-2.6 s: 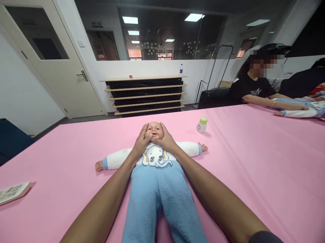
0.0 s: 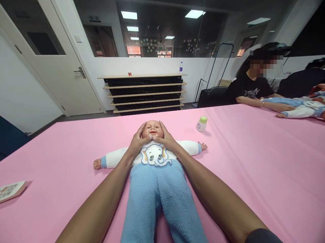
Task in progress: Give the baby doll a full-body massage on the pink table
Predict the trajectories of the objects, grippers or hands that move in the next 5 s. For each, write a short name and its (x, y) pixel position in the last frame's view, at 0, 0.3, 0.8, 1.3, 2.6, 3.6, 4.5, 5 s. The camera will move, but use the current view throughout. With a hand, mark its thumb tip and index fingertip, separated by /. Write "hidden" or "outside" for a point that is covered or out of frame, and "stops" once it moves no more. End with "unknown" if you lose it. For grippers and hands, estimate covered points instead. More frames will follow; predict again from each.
right hand: (154, 137)/(161, 121) (155, 134)/(161, 121) (158, 130)/(160, 121) (154, 136)/(161, 121) (157, 132)/(160, 121) (158, 130)/(160, 121) (156, 133)/(160, 120) (154, 136)/(159, 120)

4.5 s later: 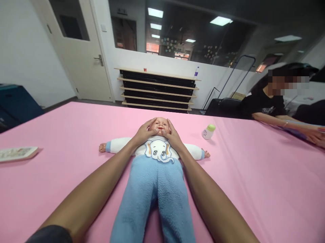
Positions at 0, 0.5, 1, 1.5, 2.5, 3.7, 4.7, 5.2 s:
left hand: (159, 130)/(157, 118) (160, 132)/(156, 117) (159, 129)/(157, 117) (159, 132)/(156, 117) (159, 132)/(156, 117) (154, 125)/(156, 118) (151, 127)/(152, 123) (151, 129)/(151, 124)
right hand: (163, 129)/(168, 119) (161, 132)/(168, 118) (166, 125)/(168, 118) (160, 133)/(168, 118) (160, 132)/(168, 118) (168, 126)/(168, 119) (167, 129)/(166, 124) (167, 130)/(165, 126)

